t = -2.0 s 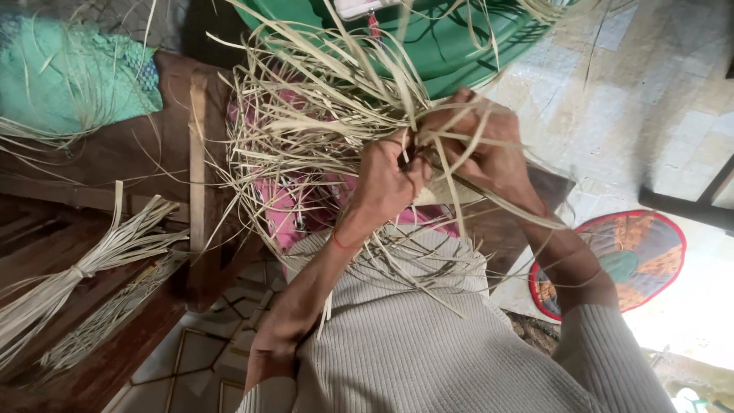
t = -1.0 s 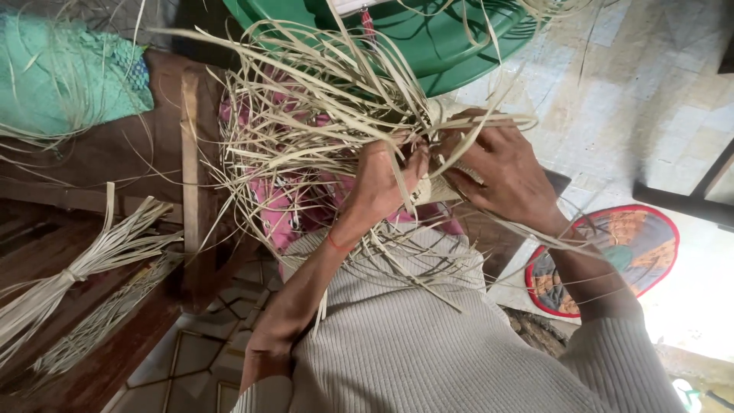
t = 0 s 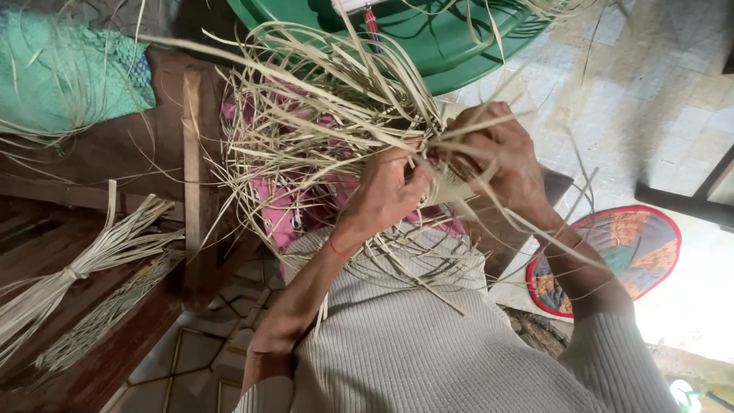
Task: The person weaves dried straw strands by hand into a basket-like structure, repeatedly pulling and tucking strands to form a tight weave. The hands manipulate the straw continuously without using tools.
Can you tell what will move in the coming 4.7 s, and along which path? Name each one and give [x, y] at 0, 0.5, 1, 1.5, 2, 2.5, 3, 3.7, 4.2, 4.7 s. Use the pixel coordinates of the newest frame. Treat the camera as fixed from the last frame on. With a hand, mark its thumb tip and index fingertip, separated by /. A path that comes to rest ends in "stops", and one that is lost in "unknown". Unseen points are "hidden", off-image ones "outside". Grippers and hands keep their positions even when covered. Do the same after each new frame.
left hand: [427, 172]/[427, 184] [414, 161]/[423, 168] [421, 156]/[421, 163] [421, 157]/[423, 164] [422, 149]/[410, 172] [428, 137]/[412, 178] [422, 151]/[425, 163] [422, 151]/[425, 147] [425, 151]/[421, 168] [419, 148]/[404, 151]
right hand: [447, 159]/[444, 156] [442, 117]/[437, 113] [440, 149]/[438, 145] [445, 161]/[445, 157] [521, 171]/[497, 147] [454, 210]/[440, 196] [490, 239]/[454, 243] [440, 144]/[438, 134] [439, 177]/[448, 168] [505, 174]/[502, 160]

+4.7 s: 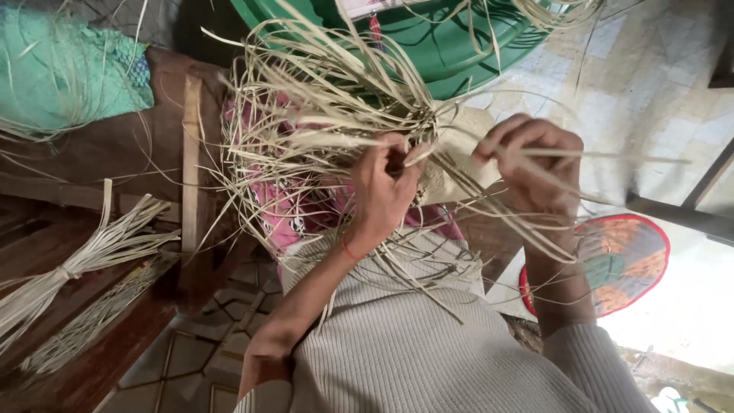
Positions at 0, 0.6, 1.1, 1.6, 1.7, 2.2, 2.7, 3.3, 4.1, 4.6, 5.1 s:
left hand: [422, 152]/[407, 155] [426, 170]/[432, 156] [411, 165]/[413, 167] [416, 168]/[418, 170] [421, 168]/[419, 173] [425, 180]/[419, 180] [425, 177]/[425, 173] [424, 159]/[425, 166] [418, 155]/[419, 167] [415, 160]/[420, 163] [416, 156]/[419, 156]
right hand: [508, 179]/[505, 165] [453, 154]/[454, 126] [433, 166]/[426, 144] [435, 153]/[432, 149] [434, 150]/[433, 145] [431, 147]/[424, 141] [446, 145]/[454, 141] [447, 160]/[448, 162] [470, 94]/[473, 108] [431, 145]/[428, 142] [430, 145]/[433, 143]

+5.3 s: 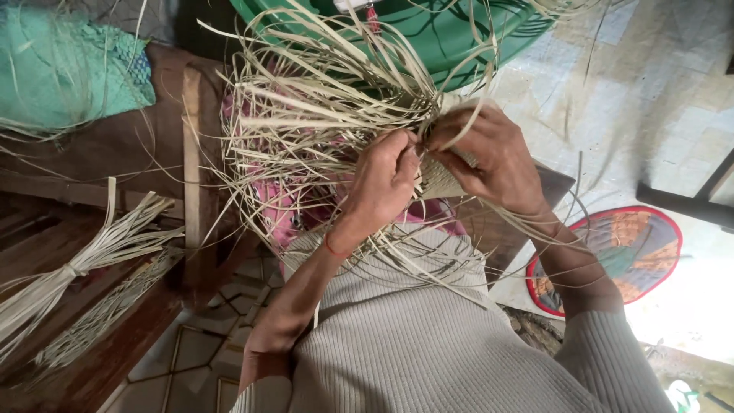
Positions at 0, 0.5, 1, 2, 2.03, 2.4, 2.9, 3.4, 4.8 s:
left hand: [411, 153]/[419, 157] [419, 150]/[424, 169] [425, 148]/[427, 170] [426, 157]/[429, 157] [427, 158]/[428, 160] [423, 160]/[426, 159] [421, 149]/[425, 137] [424, 153]/[429, 161] [428, 151]/[426, 157]
right hand: [431, 151]/[428, 151] [436, 158]/[431, 167] [461, 190]/[455, 186] [437, 137]/[434, 132] [437, 136]/[431, 131] [439, 128]/[440, 130] [444, 154]/[446, 136] [440, 167]/[435, 144] [448, 168]/[445, 169]

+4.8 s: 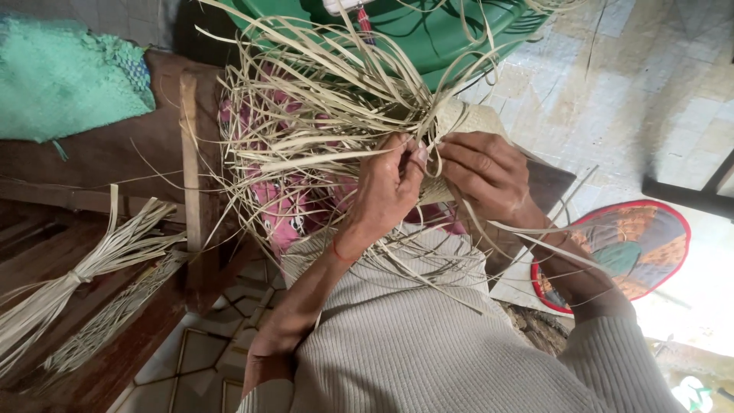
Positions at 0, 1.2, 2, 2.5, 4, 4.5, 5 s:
left hand: [421, 152]/[420, 157] [417, 158]/[424, 161] [417, 157]/[427, 162] [417, 153]/[425, 163] [422, 163]/[426, 158] [424, 165]/[436, 156] [415, 169]/[421, 141]
right hand: [440, 169]/[438, 170] [442, 169]/[432, 155] [441, 175]/[430, 150] [439, 182]/[437, 156] [443, 164]/[446, 182] [413, 128]/[411, 142] [477, 140]/[405, 129]

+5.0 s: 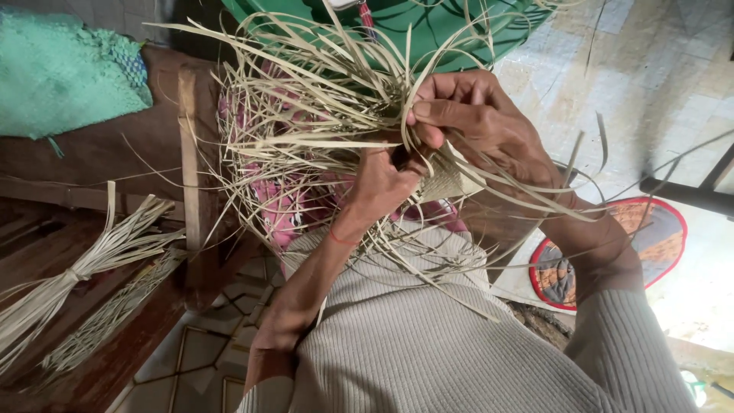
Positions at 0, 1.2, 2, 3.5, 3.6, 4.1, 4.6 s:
left hand: [417, 166]/[423, 138] [421, 146]/[428, 161] [431, 147]/[437, 161] [436, 160]/[441, 169] [428, 159]/[428, 177] [431, 144]/[427, 177] [430, 155]/[430, 168]
right hand: [484, 137]/[408, 126] [440, 156]/[443, 158] [449, 170]/[461, 163] [439, 134]/[436, 143] [457, 146]/[455, 138] [463, 166]/[465, 177] [450, 144]/[460, 141]

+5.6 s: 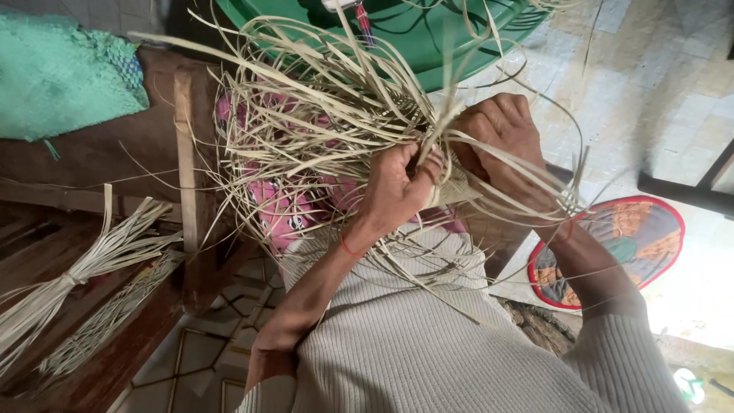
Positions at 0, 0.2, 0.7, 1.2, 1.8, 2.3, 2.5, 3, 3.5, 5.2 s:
partly woven straw basket: [440, 154] [440, 154] [438, 152] [437, 153] [415, 197] [382, 196] [367, 207] [355, 201] [363, 191] [382, 168]
left hand: [437, 157]/[439, 176] [427, 164]/[432, 174] [427, 167]/[432, 163] [435, 159]/[439, 165] [393, 193]/[395, 190] [357, 199]/[359, 222] [354, 205]/[354, 236] [350, 205]/[351, 233] [368, 200]/[366, 217] [362, 163]/[354, 185]
right hand: [461, 127]/[464, 131] [458, 133]/[455, 135] [447, 148]/[447, 130] [450, 170]/[457, 163] [525, 348]/[468, 320] [414, 276]/[425, 270] [364, 232]/[372, 223] [365, 229]/[358, 220] [362, 189]/[354, 190] [418, 248]/[407, 192]

